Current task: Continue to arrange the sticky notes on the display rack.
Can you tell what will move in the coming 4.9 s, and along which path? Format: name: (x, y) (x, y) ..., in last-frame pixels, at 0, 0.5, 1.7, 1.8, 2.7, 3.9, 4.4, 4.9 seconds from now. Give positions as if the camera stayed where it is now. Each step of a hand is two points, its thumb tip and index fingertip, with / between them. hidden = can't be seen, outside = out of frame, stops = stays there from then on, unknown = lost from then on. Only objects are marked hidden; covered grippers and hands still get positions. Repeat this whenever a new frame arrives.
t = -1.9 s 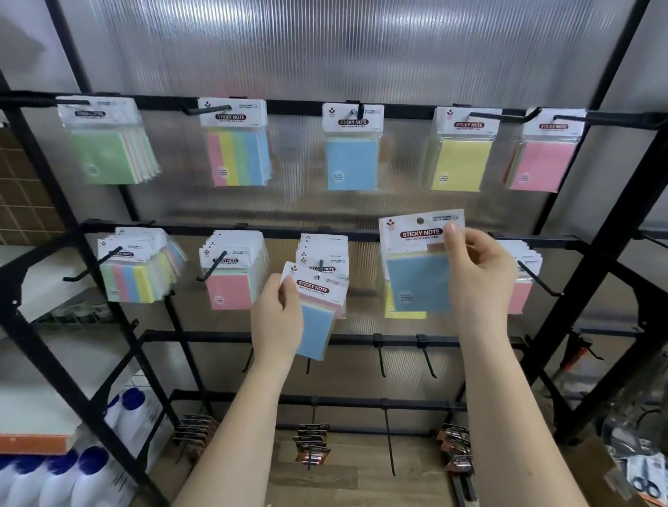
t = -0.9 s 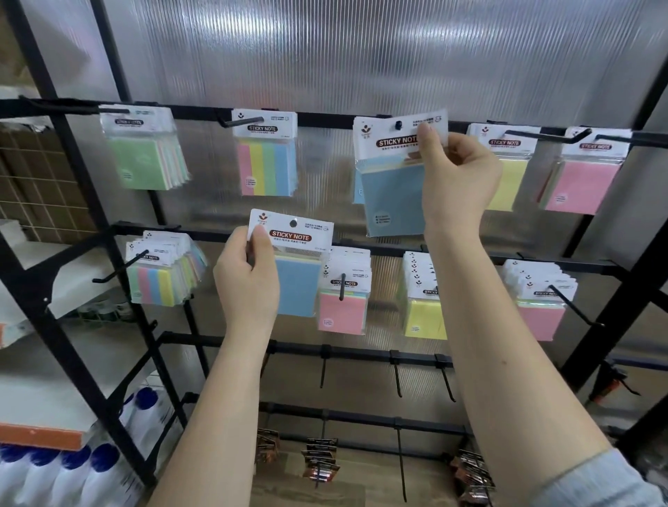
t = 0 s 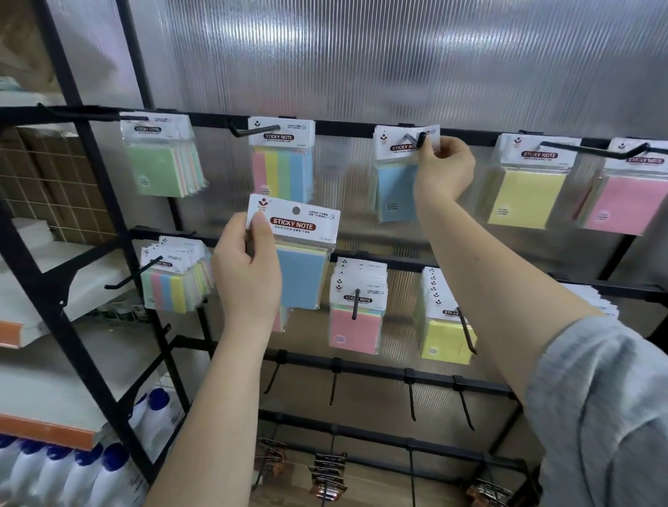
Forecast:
blue sticky note pack: (295, 253) (320, 254) (422, 189) (421, 190) (407, 176) stops
yellow sticky note pack: (449, 332) (449, 332) (449, 332) (449, 332) (449, 332) (450, 333) (448, 348) (474, 373)
left hand: (257, 212)/(268, 245) (284, 210)/(297, 244) (412, 137)/(409, 158) (406, 140)/(402, 166) (402, 134)/(382, 153) (335, 281)/(329, 284) (328, 291)/(324, 293) (356, 242)/(353, 248)
right hand: (429, 135)/(426, 143) (449, 160)/(442, 156) (464, 320)/(461, 308) (463, 319)/(460, 307) (464, 309)/(464, 297) (474, 345)/(471, 337) (466, 335)/(456, 341) (494, 344)/(494, 365)

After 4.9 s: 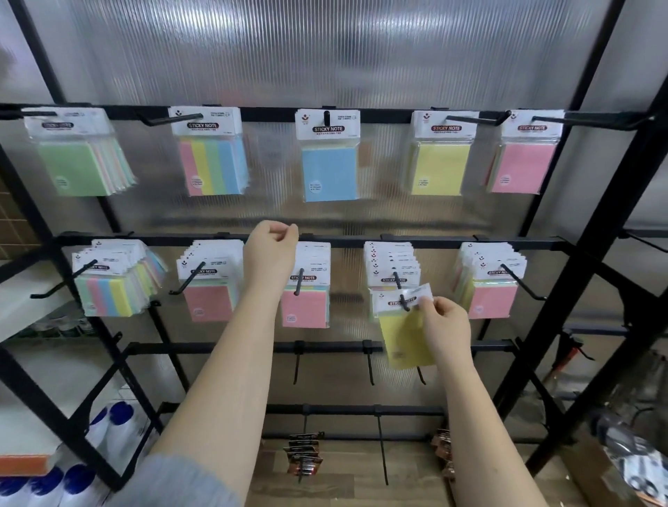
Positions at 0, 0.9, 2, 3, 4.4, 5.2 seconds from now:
blue sticky note pack: (329, 156) (332, 154) (331, 152) (316, 146) (328, 155) (328, 155)
yellow sticky note pack: (406, 327) (423, 313) (412, 311) (414, 312) (400, 324) (386, 333)
pink sticky note pack: (306, 298) (306, 298) (306, 298) (306, 298) (307, 297) (293, 329)
left hand: (291, 223)/(290, 229) (364, 169)/(293, 128) (366, 165)/(287, 144) (342, 180)/(271, 129) (289, 303)/(291, 296) (270, 290)/(275, 310)
right hand: (424, 301)/(425, 319) (430, 264)/(452, 288) (420, 261)/(435, 287) (425, 263)/(439, 291) (422, 276)/(433, 309) (422, 286)/(432, 330)

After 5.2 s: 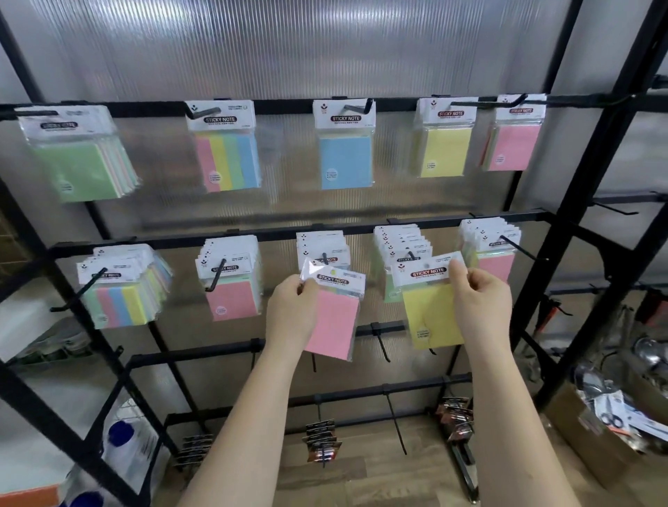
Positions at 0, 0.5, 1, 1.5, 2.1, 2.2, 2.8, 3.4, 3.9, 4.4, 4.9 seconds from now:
yellow sticky note pack: (430, 302) (463, 258) (514, 142) (506, 145) (443, 137) (442, 137) (449, 137) stops
pink sticky note pack: (333, 312) (344, 263) (388, 213) (415, 194) (425, 192) (423, 191) (342, 211) (492, 206) (663, 156) (647, 134) (644, 134)
left hand: (307, 278)/(314, 295) (317, 231)/(319, 257) (340, 195)/(350, 220) (359, 178)/(376, 201) (362, 177)/(381, 203) (359, 176)/(378, 203) (301, 184)/(304, 220) (454, 178)/(436, 216) (598, 129)/(593, 169) (605, 102)/(605, 133) (618, 101)/(600, 137)
right hand: (455, 257)/(472, 294) (490, 223)/(485, 258) (539, 101)/(529, 124) (530, 100)/(518, 135) (464, 105)/(468, 110) (463, 106)/(475, 107) (456, 206)/(441, 211) (562, 243)/(558, 229) (584, 243)/(566, 232) (571, 228)/(559, 209) (558, 225)/(546, 210)

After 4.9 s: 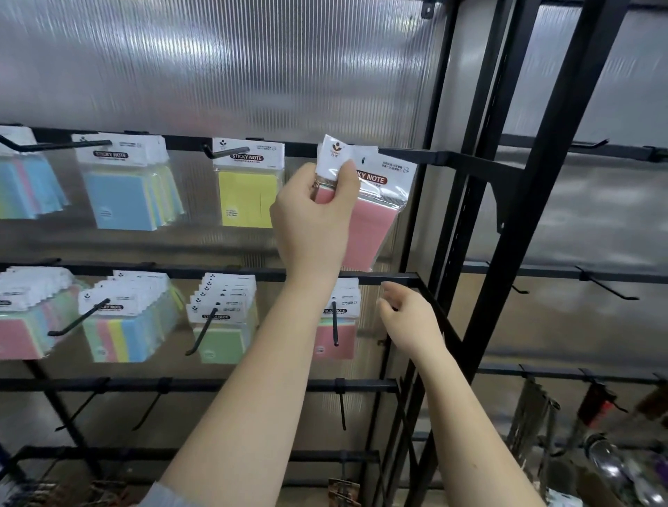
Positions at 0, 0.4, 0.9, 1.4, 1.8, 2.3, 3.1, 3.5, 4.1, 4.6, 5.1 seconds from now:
pink sticky note pack: (363, 205) (362, 200) (364, 202) (361, 207) (356, 197) (351, 188) (342, 188) stops
pink sticky note pack: (337, 327) (337, 327) (337, 327) (337, 327) (337, 327) (337, 327) (337, 327) (331, 330) (324, 352) (328, 385) (340, 375)
green sticky note pack: (219, 333) (219, 333) (219, 333) (219, 333) (219, 333) (219, 333) (219, 333) (219, 333) (219, 333) (222, 337) (208, 359)
left hand: (345, 162)/(335, 203) (343, 160)/(333, 198) (347, 152)/(333, 191) (344, 153)/(331, 195) (343, 155)/(337, 183) (339, 151)/(328, 167) (303, 231)/(308, 229) (228, 293)/(234, 291) (182, 304)/(188, 298) (196, 328)/(204, 329) (181, 335)/(185, 351)
right hand: (382, 298)/(384, 278) (376, 302)/(379, 282) (373, 300)/(376, 281) (372, 300)/(373, 280) (368, 304)/(368, 285) (364, 297)/(360, 281) (359, 335)/(353, 321) (350, 337)/(347, 331) (344, 334)/(334, 354) (358, 351)/(352, 375) (373, 335)/(367, 369)

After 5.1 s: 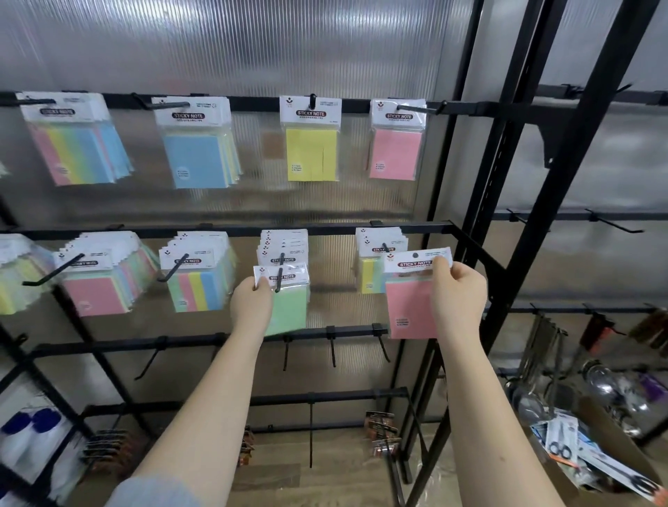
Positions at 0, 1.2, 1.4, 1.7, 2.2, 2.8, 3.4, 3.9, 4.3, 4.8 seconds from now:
pink sticky note pack: (415, 295) (431, 160) (436, 153) (433, 154) (401, 147) (394, 143) (400, 148) stops
green sticky note pack: (284, 300) (297, 253) (302, 245) (303, 237) (298, 220) (300, 221) (239, 254) outside outside outside
left hand: (259, 280)/(266, 293) (263, 212)/(263, 239) (266, 204)/(265, 231) (268, 197)/(269, 223) (262, 177)/(266, 205) (261, 180)/(269, 209) (187, 212)/(198, 246) outside outside outside
right hand: (442, 261)/(443, 285) (447, 112)/(441, 131) (452, 103)/(449, 123) (451, 102)/(446, 122) (416, 117)/(410, 125) (412, 122)/(421, 119) (376, 200)/(367, 208) (219, 294)/(235, 274) (133, 291)/(161, 266) (49, 237)/(68, 221)

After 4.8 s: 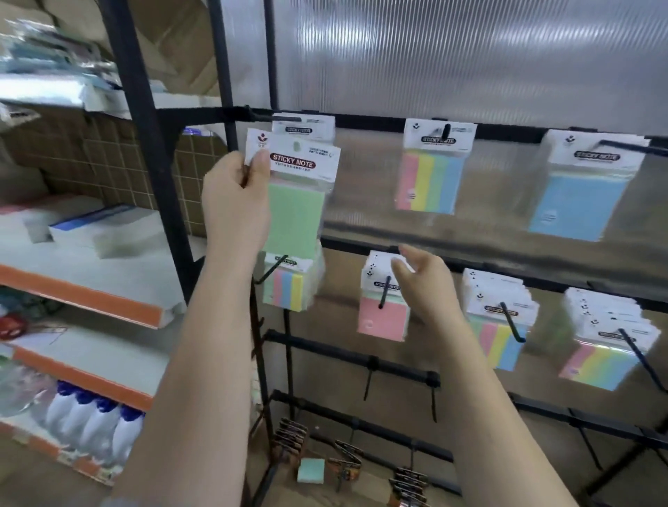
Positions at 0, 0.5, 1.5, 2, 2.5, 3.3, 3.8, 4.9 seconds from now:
green sticky note pack: (293, 197) (256, 154) (293, 155) stops
pink sticky note pack: (384, 307) (384, 307) (384, 307) (384, 307) (384, 307) (377, 319) (374, 333) (374, 352)
multicolor striped sticky note pack: (285, 282) (285, 282) (285, 282) (285, 282) (285, 282) (285, 282) (287, 285) (261, 295)
left hand: (257, 146)/(260, 183) (229, 99)/(239, 126) (276, 121)/(267, 135) (277, 129)/(269, 133) (267, 217)/(264, 219) (254, 252)/(263, 256) (275, 273)/(271, 274) (254, 248)/(247, 277)
right hand: (398, 262)/(400, 245) (371, 244)/(375, 231) (373, 254)/(382, 247) (383, 260)/(391, 252) (405, 305)/(396, 299) (401, 305)/(386, 309) (409, 301)/(396, 318) (425, 327)/(386, 370)

